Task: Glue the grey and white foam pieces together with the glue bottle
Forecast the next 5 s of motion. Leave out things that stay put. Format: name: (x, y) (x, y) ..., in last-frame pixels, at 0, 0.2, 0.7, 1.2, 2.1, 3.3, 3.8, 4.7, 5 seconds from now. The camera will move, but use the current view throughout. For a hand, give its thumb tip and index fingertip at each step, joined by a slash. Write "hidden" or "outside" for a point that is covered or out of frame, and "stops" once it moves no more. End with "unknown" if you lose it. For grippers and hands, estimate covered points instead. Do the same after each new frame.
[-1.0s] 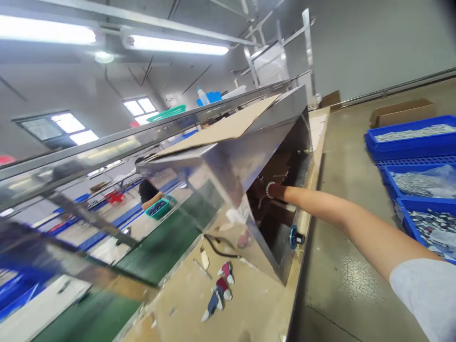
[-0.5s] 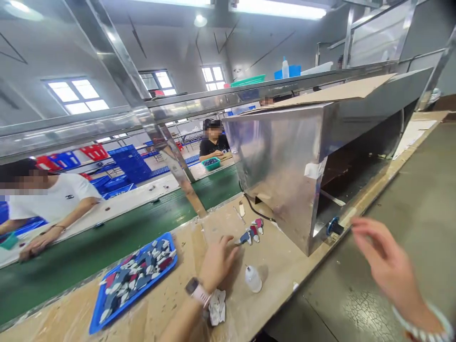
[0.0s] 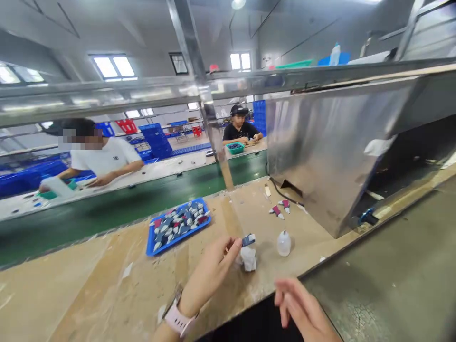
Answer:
grey and white foam piece: (248, 240) (248, 305) outside outside (249, 299) (253, 308) (254, 308) (249, 308) (251, 314)
translucent plastic glue bottle: (284, 244) (284, 244) (284, 244) (284, 244) (284, 244) (276, 256) (263, 266) (273, 260) (268, 255)
left hand: (241, 239)/(236, 256) (219, 298)/(222, 318) outside/(231, 313) (248, 334)/(248, 322) (237, 291)/(238, 281) (236, 308)/(243, 296) (238, 311)/(245, 298) (237, 311)/(244, 298) (236, 306)/(243, 302)

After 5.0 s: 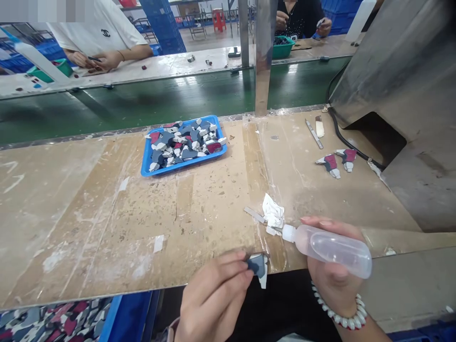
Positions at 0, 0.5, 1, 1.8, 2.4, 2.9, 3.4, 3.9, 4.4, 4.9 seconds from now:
grey and white foam piece: (257, 265) (260, 258) (260, 254) (257, 250) (250, 255) (246, 262) (236, 318) outside (273, 334) (277, 331)
translucent plastic glue bottle: (329, 249) (340, 261) (336, 272) (326, 283) (326, 295) (360, 237) (342, 216) (344, 225) stops
left hand: (245, 276)/(256, 275) (256, 266)/(263, 260) (254, 259)/(264, 261) (253, 249)/(264, 254) (260, 267)/(260, 249) (250, 267)/(249, 257) (248, 340)/(239, 302) outside/(275, 336) (269, 340)/(269, 324) (272, 339)/(275, 331)
right hand: (335, 277)/(323, 229) (336, 270)/(323, 244) (324, 286)/(318, 252) (314, 314)/(308, 257) (306, 321)/(306, 263) (368, 233)/(363, 225) (333, 227)/(367, 203) outside/(256, 331) outside/(260, 302) outside/(267, 307)

